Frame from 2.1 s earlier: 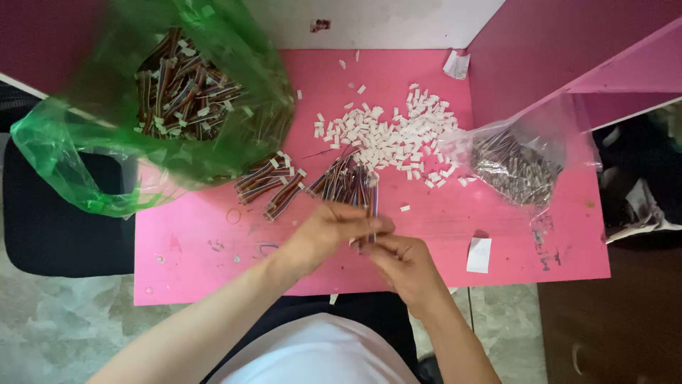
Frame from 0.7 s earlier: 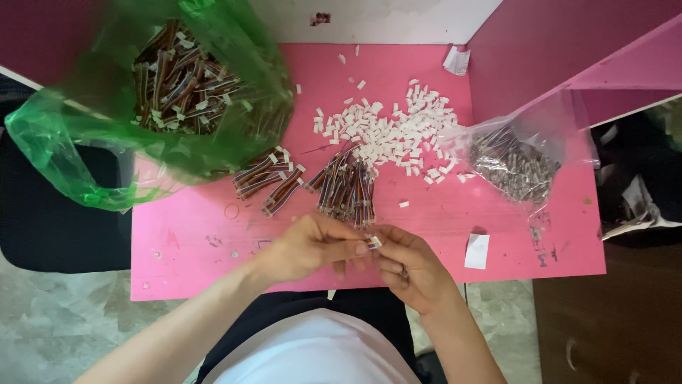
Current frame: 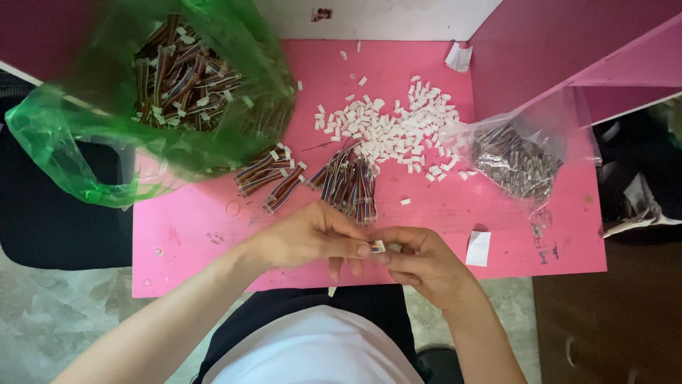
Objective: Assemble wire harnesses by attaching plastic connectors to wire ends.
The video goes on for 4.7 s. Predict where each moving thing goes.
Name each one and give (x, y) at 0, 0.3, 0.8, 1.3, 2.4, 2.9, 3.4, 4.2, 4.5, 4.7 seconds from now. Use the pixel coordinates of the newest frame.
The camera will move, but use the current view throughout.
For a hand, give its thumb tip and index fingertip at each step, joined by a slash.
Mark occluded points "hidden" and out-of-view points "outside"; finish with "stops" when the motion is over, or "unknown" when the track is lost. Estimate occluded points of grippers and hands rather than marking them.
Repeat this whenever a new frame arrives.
multicolored ribbon cable: (350, 244) (351, 247) (347, 240) (345, 232) (335, 228) (257, 174) hidden hidden hidden hidden
small white plastic connector: (377, 246) (380, 256) (375, 243) (370, 231) (358, 232) hidden hidden hidden hidden hidden
left hand: (364, 252)/(371, 260) (365, 259)/(368, 266) (361, 248)/(360, 257) (361, 244)/(356, 251) (338, 236)/(343, 236) (276, 164)/(272, 142) (335, 214)/(329, 214) (372, 202)/(385, 208) (376, 217)/(386, 233) (371, 205)/(384, 213)
right hand: (383, 260)/(366, 241) (387, 257)/(370, 239) (389, 244)/(375, 233) (373, 237)/(371, 226) (359, 242)/(358, 232) (351, 191)/(362, 195) (371, 211)/(377, 207) (382, 239)/(384, 248) (394, 242)/(393, 250) (387, 249)/(385, 260)

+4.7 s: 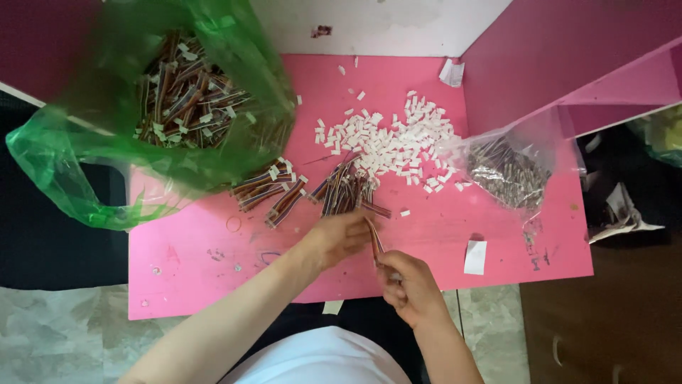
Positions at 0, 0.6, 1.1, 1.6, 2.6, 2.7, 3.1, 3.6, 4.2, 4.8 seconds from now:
multicolored ribbon cable: (375, 239) (360, 233) (338, 259) (340, 231) (339, 233) (338, 236) (342, 238) (323, 243) (323, 241) (330, 237)
small white plastic connector: hidden hidden hidden (363, 226) (368, 228) (366, 232) (370, 245) (363, 239) stops
left hand: (369, 213)/(382, 220) (359, 209)/(372, 213) (361, 246)/(364, 254) (355, 225)/(361, 232) (361, 233)/(366, 243) (360, 236)/(364, 243) (363, 247)/(363, 258) (352, 240)/(353, 250) stops
right hand: (385, 257)/(384, 267) (364, 262)/(361, 263) (369, 226)/(361, 233) (374, 229)/(362, 215) (373, 237)/(361, 228) (374, 241)/(361, 224) (372, 239)/(358, 221) (375, 240)/(364, 233) stops

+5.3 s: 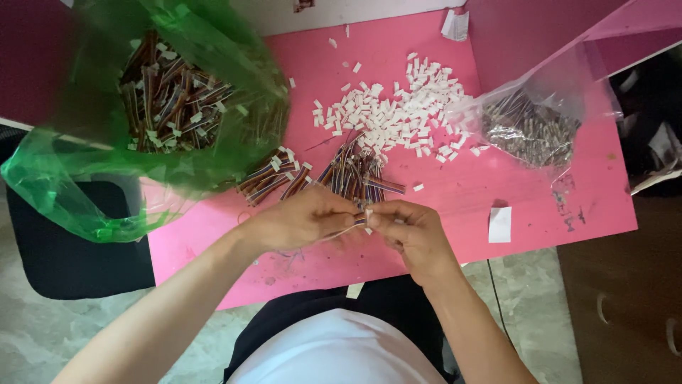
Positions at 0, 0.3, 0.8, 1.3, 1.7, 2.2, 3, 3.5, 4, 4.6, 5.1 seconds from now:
multicolored ribbon cable: (337, 229) (341, 221) (336, 218) (344, 211) (341, 214) (284, 188) hidden hidden hidden hidden hidden
multicolored ribbon cable: hidden hidden hidden hidden hidden hidden (370, 192) (358, 217) (348, 226) (346, 242) (337, 245)
small white plastic connector: (369, 215) (367, 215) (360, 212) (370, 207) (367, 211) (312, 182) hidden hidden hidden hidden hidden
small white plastic connector: hidden hidden hidden hidden hidden hidden hidden hidden (375, 205) (379, 226) (377, 229)
left hand: (356, 219)/(356, 232) (357, 221)/(346, 231) (351, 222)/(342, 223) (356, 217)/(352, 207) (349, 219)/(350, 214) (305, 185)/(301, 185) (363, 192)/(374, 198) (364, 199)/(376, 205) (367, 212)/(375, 220) (365, 236)/(376, 236) (361, 236)/(368, 240)
right hand: (373, 220)/(370, 213) (371, 223)/(368, 213) (362, 219)/(359, 210) (376, 214)/(370, 208) (371, 216)/(365, 208) (374, 213)/(372, 214) (389, 219)/(389, 205) (388, 232)/(374, 221) (404, 202)/(380, 196) (390, 226)/(369, 216) (391, 230)/(376, 219)

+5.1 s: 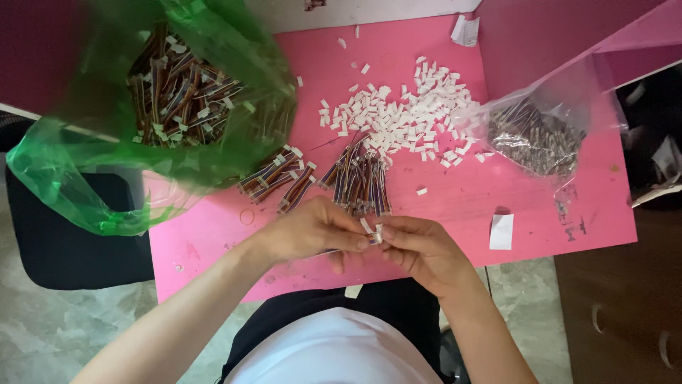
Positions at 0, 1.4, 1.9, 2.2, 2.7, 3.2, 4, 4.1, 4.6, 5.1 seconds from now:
multicolored ribbon cable: (339, 246) (340, 236) (343, 235) (345, 235) (352, 230) (349, 223) (342, 222) (340, 222) hidden hidden
small white plastic connector: (378, 231) (377, 232) (377, 233) (376, 234) (378, 234) (374, 223) (366, 224) (364, 221) hidden hidden
small white plastic connector: (421, 191) (421, 191) (421, 191) (421, 191) (421, 191) (421, 191) (421, 191) (421, 191) (421, 191) (406, 174)
left hand: (363, 239)/(370, 242) (363, 238)/(362, 246) (364, 236)/(362, 245) (364, 237)/(365, 246) (368, 243)/(373, 246) (367, 231)/(367, 240) (354, 229)/(346, 231) (350, 230)/(345, 232) (357, 192)/(337, 183) (351, 168)/(346, 163)
right hand: (393, 233)/(377, 221) (391, 234)/(378, 221) (391, 239)/(380, 224) (387, 239)/(378, 228) (387, 238)/(380, 228) (375, 231)/(371, 220) (370, 232)/(366, 222) (368, 230)/(362, 220) (421, 197)/(432, 193) (410, 184)/(409, 172)

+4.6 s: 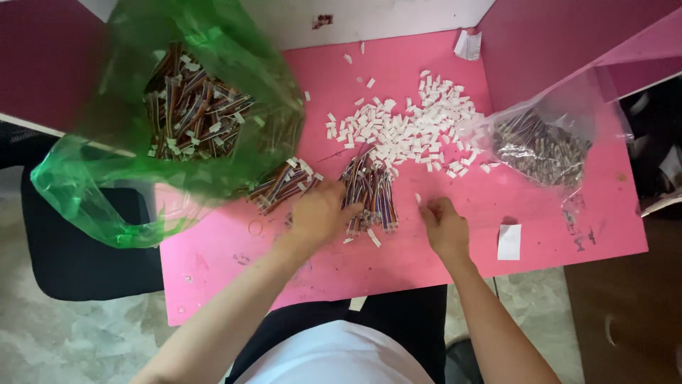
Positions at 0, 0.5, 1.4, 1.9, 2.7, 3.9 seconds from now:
multicolored ribbon cable: hidden hidden (375, 196) (363, 234) (346, 238) (347, 240)
small white plastic connector: (418, 198) (405, 191) hidden hidden (387, 227) (378, 239)
left hand: (358, 206)/(338, 197) (352, 182)/(347, 177) (371, 220)/(382, 211) (378, 220)/(388, 225) (370, 232)/(381, 236) (366, 242)/(375, 246)
right hand: (422, 209)/(433, 205) (411, 196)/(409, 185) (374, 225)/(367, 229) (391, 208)/(374, 207) (393, 229)/(379, 214) (389, 239)/(380, 225)

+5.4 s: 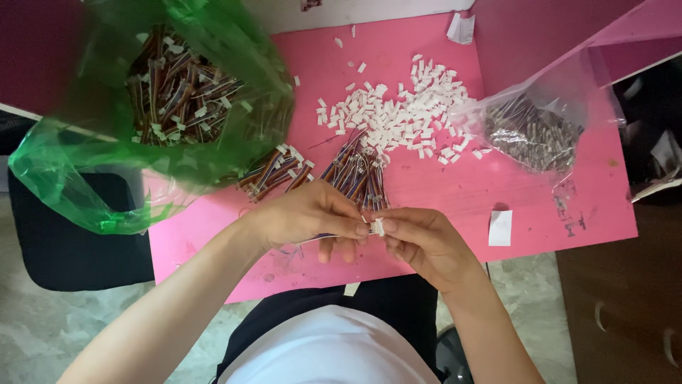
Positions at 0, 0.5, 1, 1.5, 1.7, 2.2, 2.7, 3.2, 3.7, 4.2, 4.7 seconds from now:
multicolored ribbon cable: (332, 234) (338, 230) (342, 222) (346, 217) (339, 218) (302, 198) hidden hidden hidden hidden hidden
multicolored ribbon cable: hidden hidden hidden hidden hidden hidden hidden (372, 205) (382, 202) (370, 206) (364, 226)
small white plastic connector: (377, 227) (374, 227) (374, 223) (371, 220) (367, 222) (333, 192) hidden hidden hidden hidden hidden
small white plastic connector: hidden hidden hidden hidden hidden hidden hidden (399, 220) (401, 241) hidden hidden
left hand: (363, 231)/(362, 243) (361, 232)/(362, 241) (360, 230)/(361, 236) (367, 225)/(360, 227) (350, 225)/(339, 231) (316, 202)/(320, 198) (349, 196)/(343, 192) (368, 197)/(370, 206) (386, 182)/(377, 205) (373, 181)/(387, 185) (385, 209)/(392, 220)
right hand: (393, 224)/(375, 216) (387, 226)/(373, 216) (386, 227)/(374, 216) (377, 223)/(372, 216) (375, 225)/(370, 217) (365, 222)/(362, 220) (366, 227)/(375, 223) (404, 212)/(392, 219) (392, 223)/(385, 231) (376, 234)/(371, 236) (403, 197)/(390, 200)

